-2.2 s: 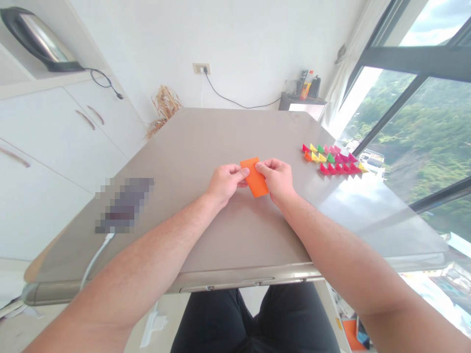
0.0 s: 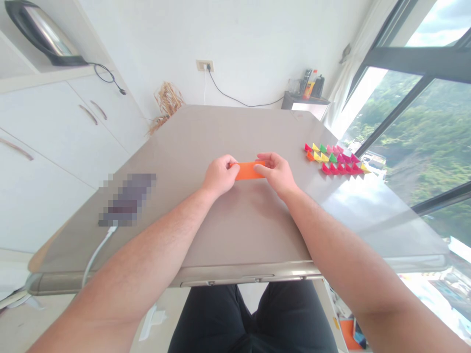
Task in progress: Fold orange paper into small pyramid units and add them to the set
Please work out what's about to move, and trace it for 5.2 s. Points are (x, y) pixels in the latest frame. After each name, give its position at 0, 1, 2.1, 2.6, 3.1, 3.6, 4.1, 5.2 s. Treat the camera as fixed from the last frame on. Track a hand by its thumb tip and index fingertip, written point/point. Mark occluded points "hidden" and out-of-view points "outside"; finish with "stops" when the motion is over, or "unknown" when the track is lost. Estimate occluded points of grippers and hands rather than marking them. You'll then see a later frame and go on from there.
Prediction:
orange origami paper: (249, 171) (244, 172) (257, 175) (250, 182) (249, 177) (246, 186) stops
left hand: (238, 168)/(238, 171) (235, 164)/(234, 169) (233, 163)/(231, 167) (245, 173)/(245, 176) (245, 170)/(242, 172) (247, 177)/(247, 180) stops
right hand: (256, 168)/(257, 160) (266, 162)/(266, 167) (265, 168)/(267, 172) (252, 175)/(256, 179) (258, 167)/(255, 164) (253, 176)/(248, 176) (249, 179)/(246, 178) (250, 180)/(253, 179)

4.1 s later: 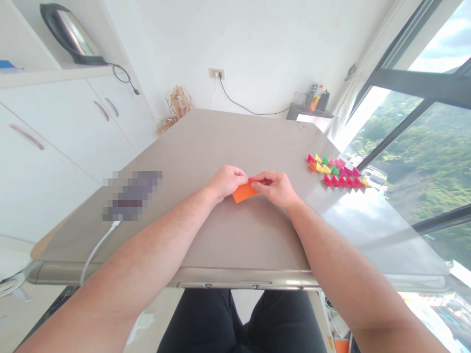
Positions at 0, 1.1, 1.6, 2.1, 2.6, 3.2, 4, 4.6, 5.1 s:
right hand: (253, 184)/(249, 183) (253, 185)/(256, 185) (254, 184)/(256, 184) (254, 186)/(256, 185) (252, 186)/(255, 188) (249, 189)/(258, 193) stops

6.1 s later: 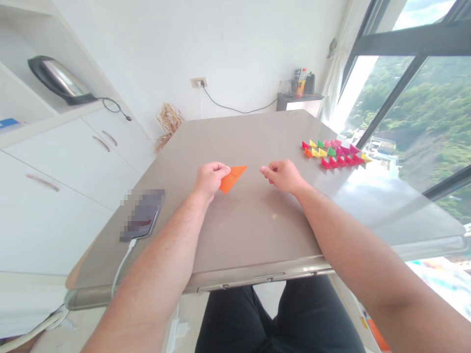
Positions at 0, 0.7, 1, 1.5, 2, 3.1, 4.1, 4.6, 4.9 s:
orange origami paper: (232, 177) (253, 180) (244, 172) (242, 173) (242, 173) (245, 171) stops
left hand: (232, 170)/(230, 175) (249, 176)/(244, 175) (242, 173)/(237, 169) (245, 174)/(243, 172) (249, 176)/(248, 174) (253, 174)/(250, 171) (253, 173)/(255, 169) (256, 177)/(255, 172) (252, 178)/(254, 175)
right hand: (260, 171)/(269, 180) (258, 171)/(252, 157) (260, 187)/(244, 177) (253, 183)/(249, 180) (253, 175)/(257, 172) (253, 174)/(254, 157) stops

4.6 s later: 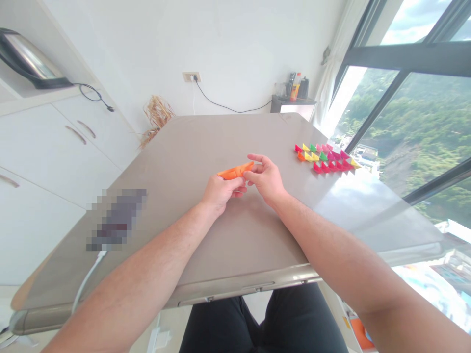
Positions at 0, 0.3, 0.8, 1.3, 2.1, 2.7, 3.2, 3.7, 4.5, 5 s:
left hand: (248, 180)/(248, 175) (244, 181)/(246, 178) (244, 180)/(243, 180) (239, 184)/(239, 184) (239, 174)/(232, 179) (232, 167)/(230, 175) (238, 172)/(235, 178) (236, 166)/(233, 176) stops
right hand: (246, 176)/(247, 158) (246, 176)/(246, 159) (248, 170)/(246, 156) (248, 177)/(246, 167) (238, 182)/(240, 178) (242, 183)/(242, 178) (239, 180)/(240, 183) (238, 187)/(242, 190) (235, 181)/(242, 186) (237, 180)/(246, 186)

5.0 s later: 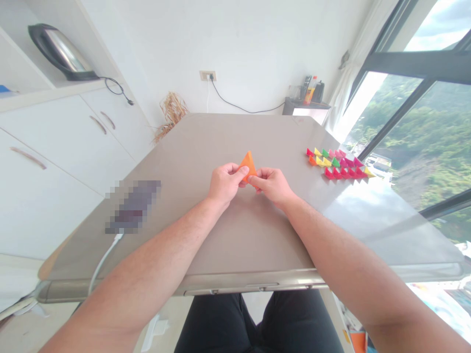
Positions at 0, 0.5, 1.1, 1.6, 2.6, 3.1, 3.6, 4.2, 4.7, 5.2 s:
orange origami paper: (248, 166) (248, 166) (248, 163) (251, 177) (251, 175) (250, 175) (250, 177) (253, 181) stops
left hand: (250, 167)/(245, 175) (253, 173)/(247, 182) (250, 174)/(247, 181) (251, 177)/(245, 173) stops
right hand: (248, 179)/(256, 185) (247, 178)/(254, 185) (250, 177)/(258, 183) (257, 179)/(257, 181) (257, 176)/(251, 172) (257, 175)/(250, 173) (258, 176)/(252, 175) (259, 179)/(261, 176) (257, 179)/(255, 178) (257, 179)/(252, 178)

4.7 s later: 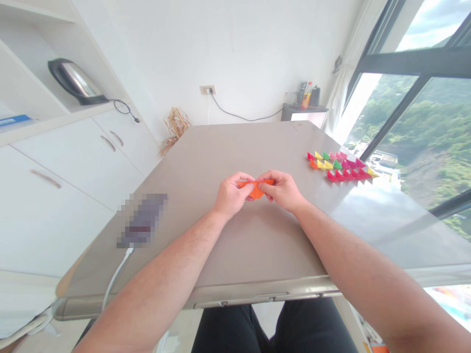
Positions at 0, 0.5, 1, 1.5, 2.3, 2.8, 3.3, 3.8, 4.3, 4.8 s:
left hand: (255, 185)/(253, 182) (255, 185)/(252, 184) (252, 186)/(252, 182) (250, 184)/(251, 177) (249, 179)/(248, 176) (260, 185)/(256, 183) (254, 185)/(251, 181) (254, 183)/(254, 178) (253, 183)/(251, 176) (254, 184)/(249, 173)
right hand: (260, 186)/(258, 185) (260, 186)/(256, 185) (262, 187)/(257, 184) (264, 182)/(260, 178) (267, 180)/(267, 177) (260, 186)/(258, 184) (256, 185)/(255, 182) (261, 182)/(258, 180) (261, 185)/(257, 182) (262, 185)/(255, 183)

